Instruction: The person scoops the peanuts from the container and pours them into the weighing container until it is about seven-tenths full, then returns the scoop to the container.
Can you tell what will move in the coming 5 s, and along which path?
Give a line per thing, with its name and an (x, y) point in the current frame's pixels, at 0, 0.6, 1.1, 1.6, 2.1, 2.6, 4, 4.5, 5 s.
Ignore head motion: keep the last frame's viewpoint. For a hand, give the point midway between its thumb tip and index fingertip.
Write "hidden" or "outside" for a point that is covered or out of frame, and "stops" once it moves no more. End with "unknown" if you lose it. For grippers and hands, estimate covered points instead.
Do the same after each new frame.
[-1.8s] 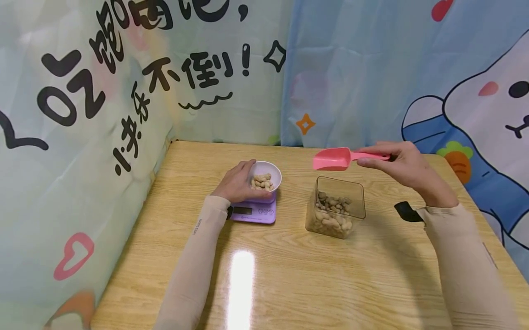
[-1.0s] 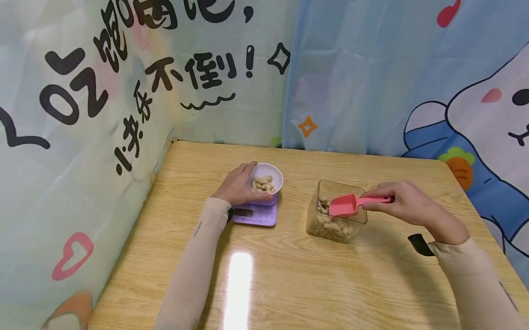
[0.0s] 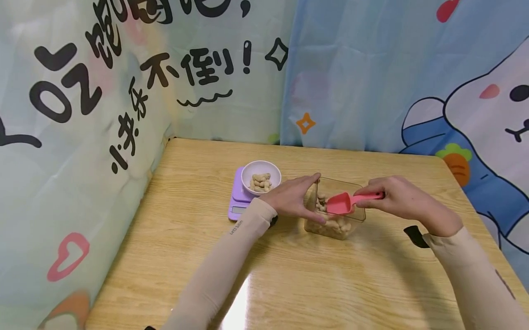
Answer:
pink plastic scoop: (346, 203) (341, 204) stops
right hand: (365, 202) (359, 204) stops

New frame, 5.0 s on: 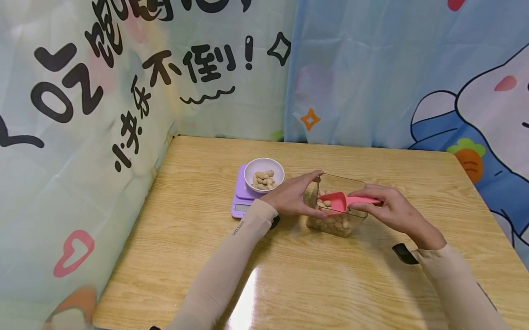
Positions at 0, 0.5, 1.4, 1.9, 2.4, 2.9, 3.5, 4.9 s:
pink plastic scoop: (341, 202) (348, 199) (355, 192) (357, 193) (357, 193) (355, 184) (340, 147) (290, 161)
scoopful of peanuts: (324, 203) (326, 201) (335, 192) (338, 193) (337, 193) (336, 184) (320, 147) (275, 166)
left hand: (340, 190) (339, 190) (339, 190) (338, 185) (297, 162) (282, 170) stops
right hand: (362, 200) (367, 196) (380, 192) (381, 194) (380, 194) (380, 185) (366, 150) (315, 159)

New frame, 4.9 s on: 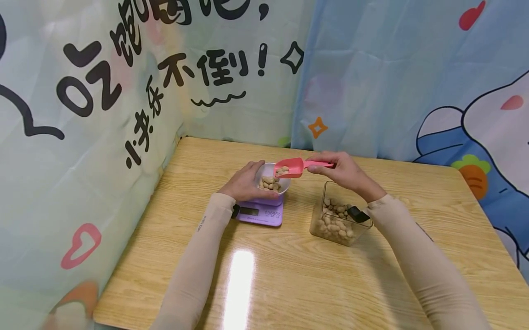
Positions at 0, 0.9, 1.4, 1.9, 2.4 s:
pink plastic scoop: (298, 167) (301, 173) (306, 168) (347, 163) (376, 199)
right hand: (322, 165) (323, 172) (332, 167) (374, 164) (400, 197)

